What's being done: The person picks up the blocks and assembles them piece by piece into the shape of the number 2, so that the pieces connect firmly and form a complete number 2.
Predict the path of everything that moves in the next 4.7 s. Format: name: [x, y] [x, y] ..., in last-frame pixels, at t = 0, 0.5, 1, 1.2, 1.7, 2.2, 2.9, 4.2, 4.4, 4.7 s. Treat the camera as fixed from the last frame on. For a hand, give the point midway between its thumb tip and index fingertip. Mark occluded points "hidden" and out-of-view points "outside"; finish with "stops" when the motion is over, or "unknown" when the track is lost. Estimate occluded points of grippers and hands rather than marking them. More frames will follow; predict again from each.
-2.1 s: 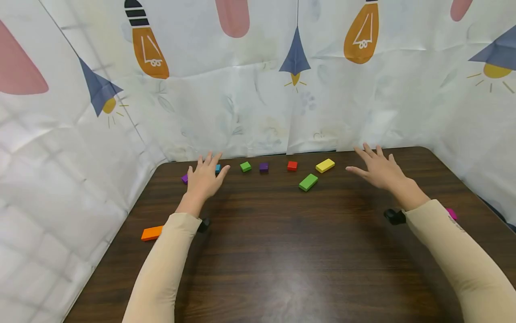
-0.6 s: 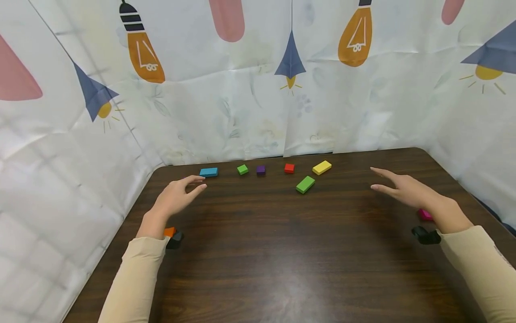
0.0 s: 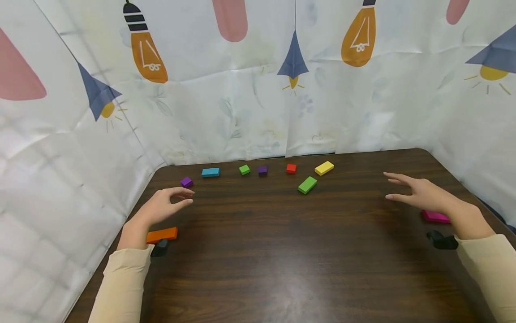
long orange block: [160, 235] [160, 235] [160, 235] [160, 235] [163, 235] [162, 236] [167, 234] [196, 228] [200, 228] [205, 228]
magenta block: [438, 217] [438, 217] [438, 217] [438, 217] [439, 215] [439, 215] [435, 214] [411, 213] [405, 212] [398, 213]
left hand: [183, 198] [171, 212] [164, 225] [163, 229] [158, 239] [158, 239] [164, 237] [191, 231] [196, 230] [201, 229]
right hand: [382, 186] [394, 195] [407, 206] [412, 209] [423, 215] [425, 216] [418, 216] [392, 214] [386, 215] [379, 216]

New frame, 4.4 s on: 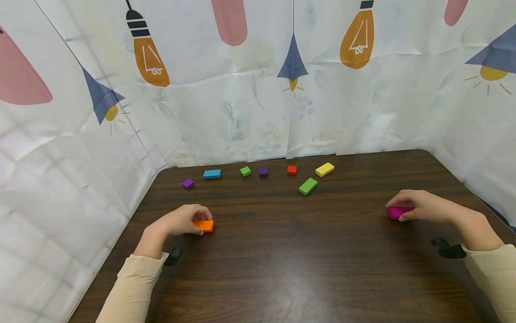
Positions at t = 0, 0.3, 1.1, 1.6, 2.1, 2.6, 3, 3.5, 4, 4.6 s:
long orange block: [198, 227] [203, 226] [217, 225] [224, 228] [229, 230] [234, 230] [240, 231] [249, 234] [255, 238] [263, 237]
magenta block: [402, 213] [396, 213] [378, 217] [367, 220] [358, 222] [347, 226] [342, 228] [334, 231] [324, 232] [317, 233]
left hand: [197, 231] [202, 230] [216, 230] [222, 232] [228, 233] [234, 235] [240, 235] [249, 239] [255, 243] [264, 241]
right hand: [386, 216] [379, 217] [362, 222] [351, 226] [342, 229] [332, 230] [327, 232] [320, 236] [310, 238] [302, 240]

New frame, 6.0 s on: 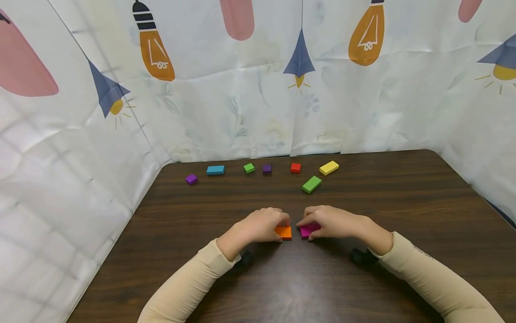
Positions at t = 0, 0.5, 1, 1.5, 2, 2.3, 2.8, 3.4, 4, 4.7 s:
left hand: [277, 237] [277, 237] [268, 238] [265, 238] [269, 237] [268, 238] [268, 238] [268, 231] [264, 197] [281, 185]

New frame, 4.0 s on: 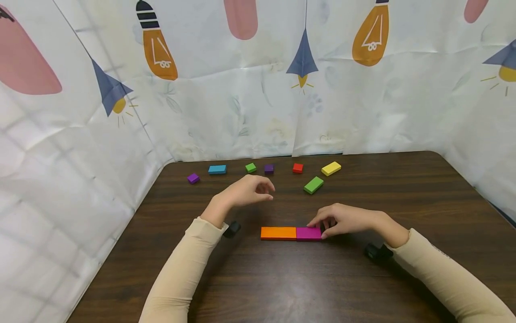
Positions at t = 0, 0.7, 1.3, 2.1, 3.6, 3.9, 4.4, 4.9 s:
long green block: [314, 185] [314, 185] [314, 185] [314, 185] [307, 184] [303, 185] [293, 188] [289, 191]
left hand: [265, 197] [283, 185] [298, 182] [307, 184] [302, 185] [296, 187] [287, 189] [282, 193]

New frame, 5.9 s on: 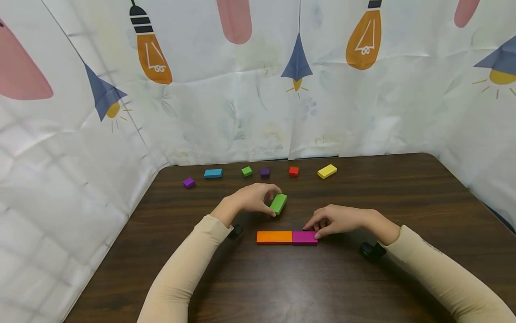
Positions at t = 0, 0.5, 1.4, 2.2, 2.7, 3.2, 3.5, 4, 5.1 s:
long green block: [278, 204] [273, 209] [271, 213] [271, 214] [272, 214] [272, 217] stops
left hand: [271, 205] [266, 211] [264, 215] [264, 215] [263, 214] [263, 217] stops

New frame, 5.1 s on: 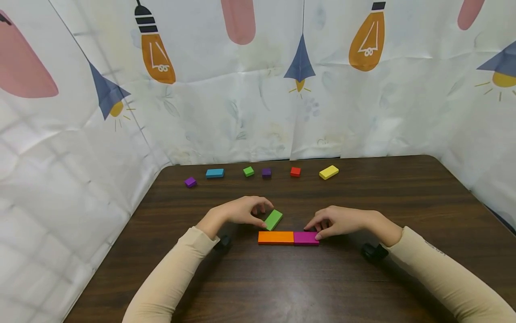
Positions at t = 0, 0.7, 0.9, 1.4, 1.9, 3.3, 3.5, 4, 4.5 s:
left hand: [262, 219] [255, 218] [254, 222] [254, 229] stops
right hand: [305, 238] [305, 220] [306, 209] [313, 182] [323, 171] [325, 171] [326, 170] [322, 170] [316, 174]

